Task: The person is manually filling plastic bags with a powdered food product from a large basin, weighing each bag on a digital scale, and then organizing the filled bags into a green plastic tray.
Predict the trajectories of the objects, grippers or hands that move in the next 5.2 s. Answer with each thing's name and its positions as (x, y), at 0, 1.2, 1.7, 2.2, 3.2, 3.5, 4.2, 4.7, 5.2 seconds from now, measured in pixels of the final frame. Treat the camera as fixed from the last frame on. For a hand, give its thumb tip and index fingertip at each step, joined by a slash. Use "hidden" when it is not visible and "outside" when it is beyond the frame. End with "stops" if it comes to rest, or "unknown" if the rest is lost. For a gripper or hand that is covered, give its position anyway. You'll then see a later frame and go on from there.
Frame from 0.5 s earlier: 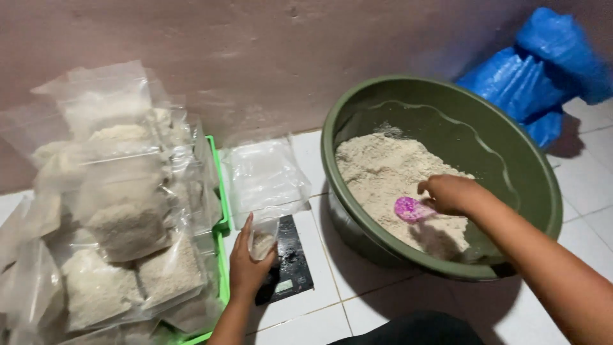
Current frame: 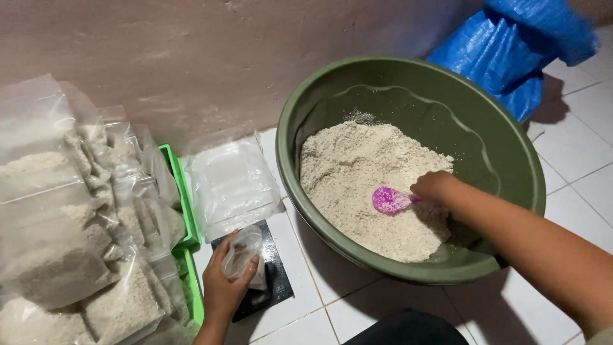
pink plastic scoop: (392, 200) (377, 183) (393, 172) (396, 169) (368, 165) (358, 147) (396, 191) (380, 206) (399, 154)
clear plastic bag with powder: (246, 261) (259, 245) (352, 186) (349, 186) (342, 192) (338, 190) (347, 185) stops
left hand: (257, 262)/(238, 233) (255, 211)/(234, 209) (371, 164)/(365, 153) (338, 160)/(342, 151) (338, 163)/(334, 168) (335, 163)/(332, 167) (336, 162)/(332, 168) stops
right hand: (425, 200)/(426, 198) (406, 193)/(400, 188) (410, 184)/(413, 179) (414, 181)/(417, 177) (398, 160)/(398, 171) (373, 155)/(371, 168) (421, 178)/(421, 181) (402, 199)/(404, 209) (435, 155)/(430, 162)

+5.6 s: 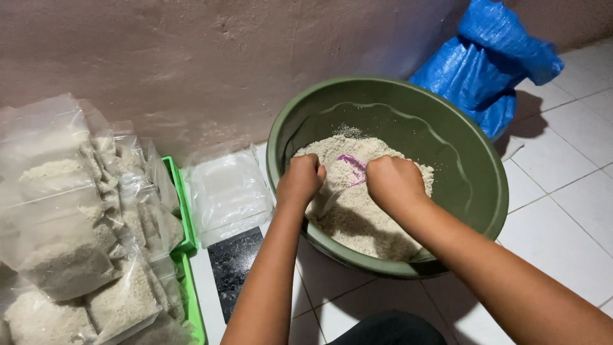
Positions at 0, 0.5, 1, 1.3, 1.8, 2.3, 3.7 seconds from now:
pink plastic scoop: (351, 171) (358, 166) (351, 161) (352, 163) (350, 165) (374, 165) (365, 230)
clear plastic bag with powder: (326, 195) (325, 195) (324, 195) (323, 194) (323, 193) (325, 193) (232, 255)
left hand: (321, 170)/(316, 177) (321, 172)/(317, 178) (319, 172)/(314, 178) (319, 172)/(313, 178) (315, 169)/(312, 175) (316, 169)/(312, 174) (217, 223)/(218, 230)
right hand: (383, 174)/(384, 183) (384, 171)/(394, 184) (376, 180)/(377, 181) (379, 184)/(379, 182) (369, 179)/(377, 183) (390, 181)/(396, 190) (260, 263)/(254, 221)

